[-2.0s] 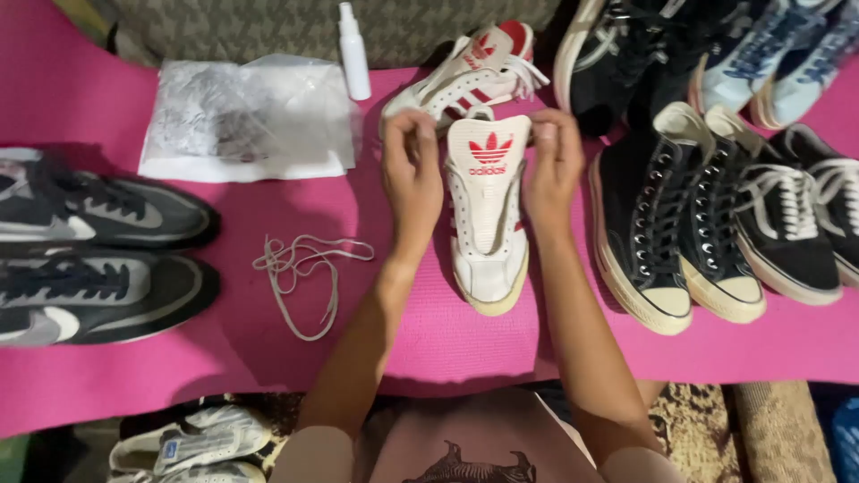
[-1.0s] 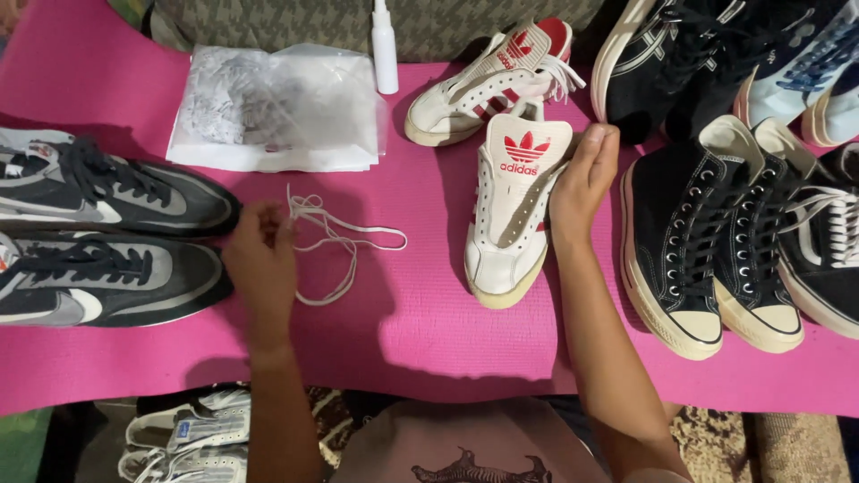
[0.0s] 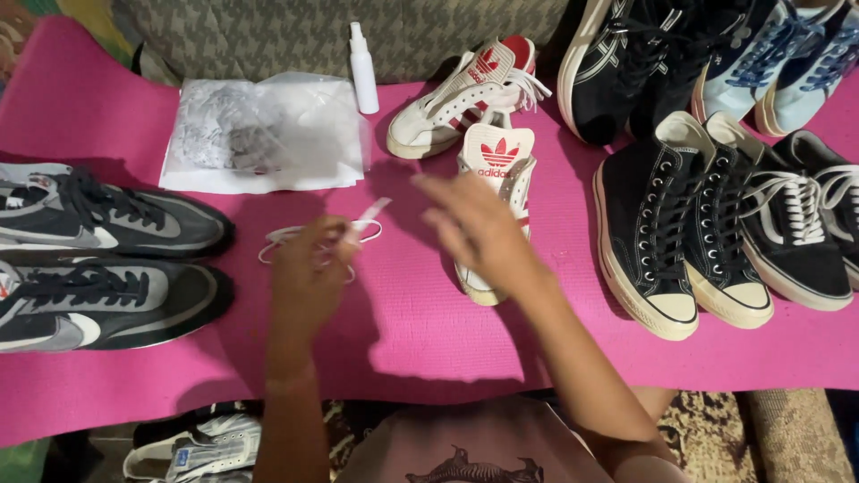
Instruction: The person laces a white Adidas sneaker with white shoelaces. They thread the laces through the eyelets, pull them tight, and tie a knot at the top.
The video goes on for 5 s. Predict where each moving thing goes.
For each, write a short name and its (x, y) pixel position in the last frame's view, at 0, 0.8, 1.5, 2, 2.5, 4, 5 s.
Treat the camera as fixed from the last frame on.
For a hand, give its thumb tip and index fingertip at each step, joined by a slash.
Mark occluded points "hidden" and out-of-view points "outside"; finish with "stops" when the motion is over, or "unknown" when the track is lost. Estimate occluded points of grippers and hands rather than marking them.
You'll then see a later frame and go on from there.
white shoelace: (326, 239) (394, 251) (348, 242) stops
left hand: (361, 241)/(359, 233) (322, 248)/(328, 233) (494, 233)/(486, 238) (490, 239)/(492, 241) (485, 239)/(491, 234) (488, 235)/(489, 231) (498, 298)/(506, 282)
right hand: (428, 211)/(416, 186) (543, 246)/(545, 241) (512, 250)/(517, 253) (505, 252)/(506, 253) (499, 246)/(499, 243) (500, 253)/(508, 245) (491, 186)/(499, 191)

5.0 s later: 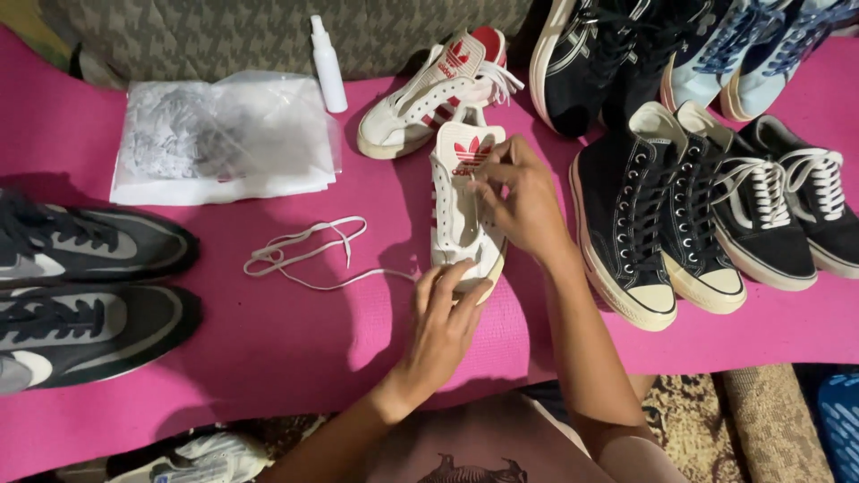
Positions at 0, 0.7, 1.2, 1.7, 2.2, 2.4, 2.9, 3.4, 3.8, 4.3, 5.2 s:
white shoelace: (322, 258) (337, 249) (339, 247) (343, 248) (341, 244) (339, 245) (342, 243) (342, 244) (340, 244) (337, 241) (344, 237)
left hand: (482, 299)/(489, 282) (469, 302)/(489, 287) (476, 308)/(484, 281) (485, 311)/(492, 281) (446, 256)/(433, 263) (450, 260)/(436, 276) (454, 270)/(450, 262) (438, 263)/(437, 274) (425, 258)/(424, 269) (434, 254)/(434, 270) (447, 262)/(445, 277)
right hand: (469, 185)/(477, 189) (504, 125)/(503, 136) (512, 143)/(513, 158) (520, 143)/(521, 151) (563, 119)/(558, 111) (536, 126)/(528, 122) (522, 204)/(510, 193) (505, 229)/(493, 221) (501, 231)/(486, 215) (478, 262)/(467, 242) (515, 271)/(515, 274)

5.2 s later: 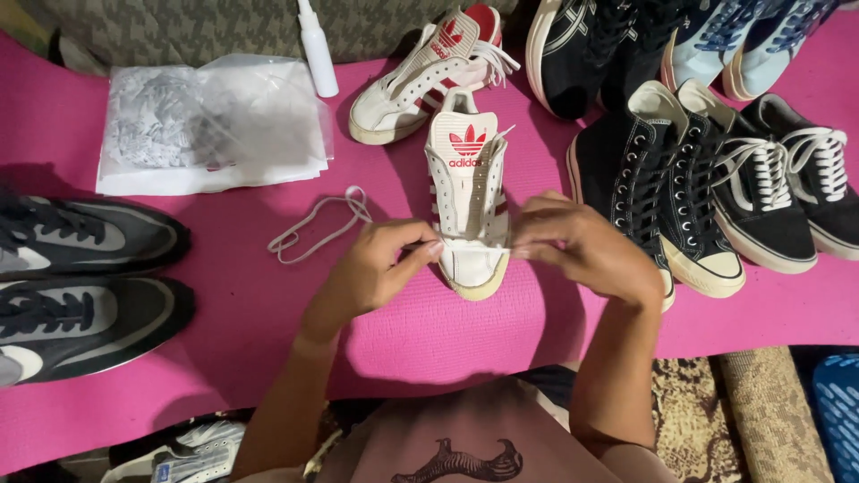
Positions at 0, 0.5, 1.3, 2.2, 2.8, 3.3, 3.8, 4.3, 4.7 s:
white shoelace: (336, 227) (340, 234) (473, 234) (471, 240) (469, 239) (514, 243) (514, 243) (513, 247) (516, 253)
left hand: (441, 251)/(440, 266) (458, 248)/(456, 258) (449, 241)/(448, 252) (465, 244)/(463, 252) (443, 243)/(438, 255) (404, 251)/(407, 256) (371, 243)/(382, 225) (371, 238)/(375, 217) (428, 260)/(422, 244)
right hand: (511, 259)/(511, 262) (511, 254)/(502, 238) (503, 242)/(498, 218) (467, 251)/(471, 250) (491, 246)/(488, 251) (564, 237)/(555, 241) (561, 247)/(550, 251) (559, 261)/(548, 270) (544, 259)/(529, 237)

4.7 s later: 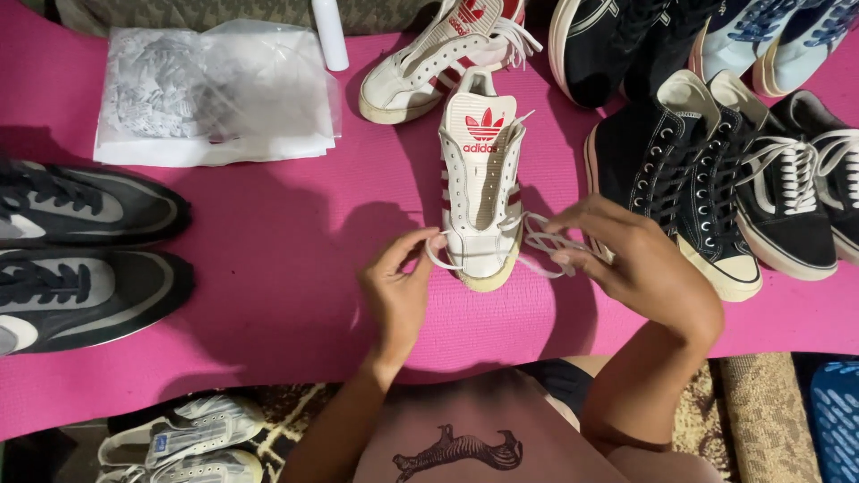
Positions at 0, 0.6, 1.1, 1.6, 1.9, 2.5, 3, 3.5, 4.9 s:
white shoelace: (530, 247) (518, 271) (517, 271) (515, 270) (514, 268) (517, 271) (518, 269) (521, 271) (517, 250)
left hand: (438, 249)/(433, 232) (455, 244)/(455, 236) (458, 256)/(461, 245) (457, 247)/(445, 237) (455, 240)/(445, 230) (462, 238)/(451, 232) (457, 236)/(450, 230) (459, 235)/(456, 234) (468, 242)/(460, 228)
right hand: (560, 255)/(545, 231) (480, 237)/(476, 230) (478, 231)/(470, 223) (471, 233)/(468, 203) (471, 228)/(466, 205) (478, 233)/(465, 212) (474, 227)/(464, 197) (482, 223)/(467, 193) (473, 80)/(446, 62)

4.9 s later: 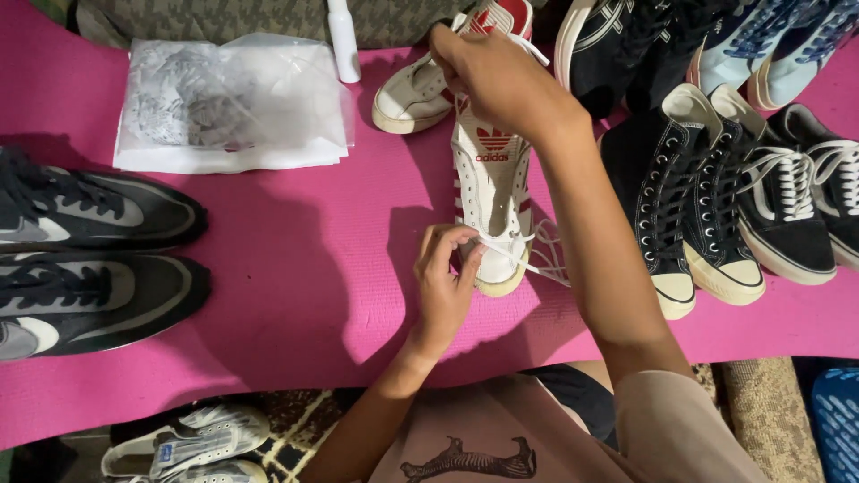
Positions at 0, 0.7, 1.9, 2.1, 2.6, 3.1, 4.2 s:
white Adidas sneaker with red stripes: (493, 192) (495, 194) (462, 199) stops
white shoelace: (530, 252) (537, 262) (501, 274) (520, 295) (406, 228) (397, 232) (356, 229)
left hand: (482, 245)/(474, 232) (454, 200)/(444, 178) (420, 189)/(408, 175) (393, 184)/(398, 169) (344, 232)/(322, 178) (361, 210)/(342, 165) (404, 80)/(411, 61)
right hand: (488, 89)/(464, 72) (542, 158)/(536, 149) (503, 296)/(492, 250) (451, 260)/(435, 240) (354, 206)/(335, 176) (358, 194)/(320, 167) (517, 99)/(509, 76)

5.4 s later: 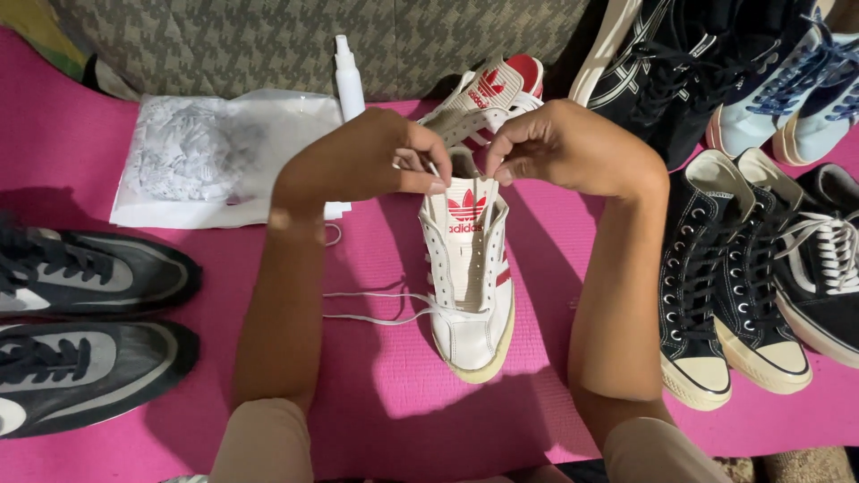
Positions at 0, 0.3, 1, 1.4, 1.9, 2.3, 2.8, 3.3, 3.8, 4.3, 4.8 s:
white Adidas sneaker with red stripes: (467, 268) (467, 268) (467, 268) (467, 268) (467, 268) (467, 268) (463, 267) (475, 305) (475, 310) (473, 305) (468, 307)
white shoelace: (389, 306) (394, 304) (393, 294) (392, 294) (384, 294) (397, 302) (340, 293) (331, 290) (390, 309) (337, 292) (340, 287)
left hand: (441, 190)/(450, 181) (473, 176)/(479, 166) (479, 164)/(473, 139) (488, 167)/(477, 141) (478, 157)/(482, 152) (466, 169)/(445, 163) (498, 361)/(426, 278) (439, 415)/(437, 283) (371, 304)/(371, 305) (335, 332)/(295, 301) (448, 377)/(415, 286)
right hand: (491, 179)/(488, 176) (482, 179)/(479, 169) (484, 165)/(487, 150) (478, 156)/(487, 147) (464, 191)/(464, 188) (456, 193)/(464, 193) (451, 193)/(444, 191) (497, 250)/(505, 234) (509, 242)/(515, 240) (527, 245)/(534, 247) (513, 263)/(525, 261)

